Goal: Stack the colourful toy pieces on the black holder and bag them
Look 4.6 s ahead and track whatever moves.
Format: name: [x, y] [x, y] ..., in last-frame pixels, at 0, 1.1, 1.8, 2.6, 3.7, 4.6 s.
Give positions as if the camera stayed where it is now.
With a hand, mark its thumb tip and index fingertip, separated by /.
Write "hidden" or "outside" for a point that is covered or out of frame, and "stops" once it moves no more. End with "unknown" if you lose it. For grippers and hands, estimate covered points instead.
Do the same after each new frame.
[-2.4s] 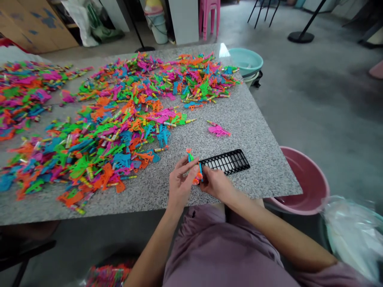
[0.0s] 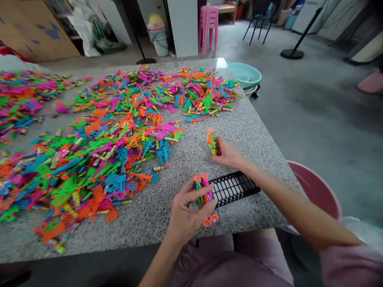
stack of colourful toy guns: [205, 198] [206, 200] [207, 209] [212, 209] [210, 203] [210, 202]
green and orange toy gun: [212, 142] [211, 203] hidden hidden hidden hidden
pink toy gun: hidden hidden hidden [216, 136] [216, 136] [246, 204]
left hand: [214, 200]/[213, 186] [219, 202]/[211, 183] [218, 212]/[214, 191] [225, 231]/[228, 204] [215, 222]/[225, 205] [218, 221]/[226, 204]

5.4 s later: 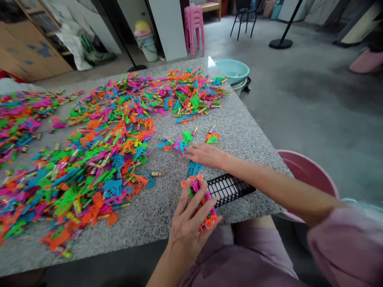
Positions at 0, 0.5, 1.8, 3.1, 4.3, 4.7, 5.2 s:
blue toy gun: [194, 168] [222, 179] [208, 193] hidden hidden hidden hidden
green and orange toy gun: [212, 137] [212, 137] [245, 177] [214, 199] hidden hidden hidden
green toy gun: [188, 136] [188, 136] [188, 136] [188, 136] [214, 177] [209, 182] [210, 186]
left hand: [213, 217]/[216, 200] [209, 217]/[215, 200] [212, 216]/[216, 203] [219, 213]/[221, 201] [214, 214]/[223, 206] [217, 214]/[225, 204] [221, 217]/[221, 213]
right hand: [197, 156]/[193, 158] [212, 187]/[210, 183] [228, 178]/[227, 176] [221, 188]/[208, 183] [209, 183]/[206, 178] [208, 187]/[205, 184] [179, 146]/[176, 140]

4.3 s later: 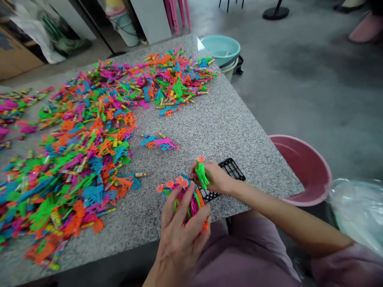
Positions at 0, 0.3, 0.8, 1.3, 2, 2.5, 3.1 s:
green toy gun: [202, 174] [194, 182] [190, 189] hidden hidden hidden hidden
pink and blue toy gun: [166, 143] [166, 143] [156, 145] [175, 159] [210, 206] hidden hidden
blue and orange toy gun: [148, 141] [148, 141] [148, 141] [148, 141] [148, 141] [148, 141] [186, 130]
left hand: [199, 217]/[208, 208] [202, 218]/[209, 207] [206, 220]/[206, 215] [201, 217]/[207, 212] [202, 215]/[207, 195] [209, 223]/[208, 202] [205, 222]/[206, 203]
right hand: [196, 181]/[192, 177] [195, 185]/[192, 182] [162, 144]/[159, 137] [182, 146]/[180, 148] [211, 201]/[206, 199] [157, 147]/[151, 141] [198, 137]/[196, 139]

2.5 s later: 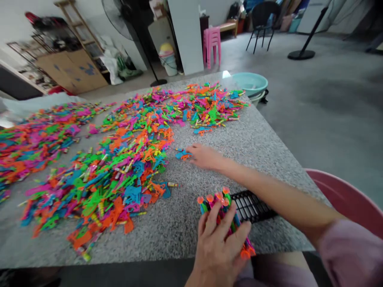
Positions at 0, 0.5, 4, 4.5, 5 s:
black plastic grid holder: [248, 207] [248, 207] hidden [222, 227] [230, 274]
stack of colourful toy guns: [224, 221] [225, 218] hidden [179, 226] [187, 251]
blue and orange toy gun: [183, 155] [220, 148] hidden hidden hidden
orange and green toy gun: hidden hidden [72, 254] [104, 226] [199, 217]
left hand: [251, 247]/[249, 224] [247, 245]/[247, 224] [229, 186]/[212, 164] [113, 223]/[104, 221] [182, 201]/[168, 176]
right hand: [196, 159]/[191, 154] [231, 157]/[229, 158] unknown

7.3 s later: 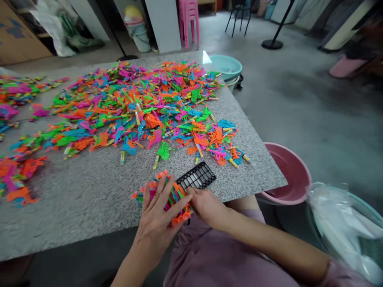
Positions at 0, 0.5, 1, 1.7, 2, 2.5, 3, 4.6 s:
black plastic grid holder: [193, 180] [194, 182] [197, 177] [194, 182] [194, 181] [196, 175] [195, 180] [195, 188]
blue and pink toy gun: hidden [223, 157] [188, 186] hidden hidden hidden hidden hidden
orange toy gun: hidden hidden [217, 155] [221, 160] [226, 174] [190, 191] hidden hidden
blue and orange toy gun: hidden hidden [236, 153] [236, 153] [236, 153] [236, 153] [239, 159] [187, 172]
left hand: [182, 209]/[192, 197] [182, 210]/[191, 200] [184, 213]/[190, 200] [186, 209]/[189, 199] [188, 211]/[190, 202] [190, 210]/[190, 195] [188, 206]/[193, 193] [183, 209]/[192, 199]
right hand: [195, 206]/[189, 202] [235, 148]/[232, 153] [182, 182]/[180, 184] [236, 170]/[237, 164] [210, 191]/[216, 190] [190, 197]/[188, 198] [251, 169]/[255, 166] [181, 179]/[181, 178]

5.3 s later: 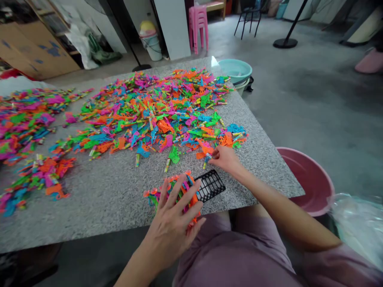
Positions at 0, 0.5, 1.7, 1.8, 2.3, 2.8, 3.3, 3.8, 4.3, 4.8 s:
pink and orange toy gun: [206, 151] [212, 188] hidden hidden hidden hidden hidden hidden hidden hidden
tangled pink and orange toy guns: hidden hidden [215, 165] [221, 176] [256, 216] [259, 236] [262, 242] [265, 241] [252, 229] [254, 231]
left hand: [200, 213]/[203, 206] [197, 207]/[199, 204] [202, 232]/[197, 193] [212, 237]/[192, 189] [259, 228]/[257, 215] [254, 245]/[263, 237] [256, 251]/[266, 246] [256, 252]/[270, 249] [260, 245]/[259, 229] [268, 247]/[258, 225]
right hand: [209, 160]/[212, 155] [201, 199]/[202, 197] [208, 180]/[221, 186] [209, 200]/[221, 203] [260, 221]/[262, 222] [262, 239]/[262, 249] [264, 247]/[268, 257] [264, 248]/[272, 265] [256, 229]/[264, 250] [254, 221]/[270, 253]

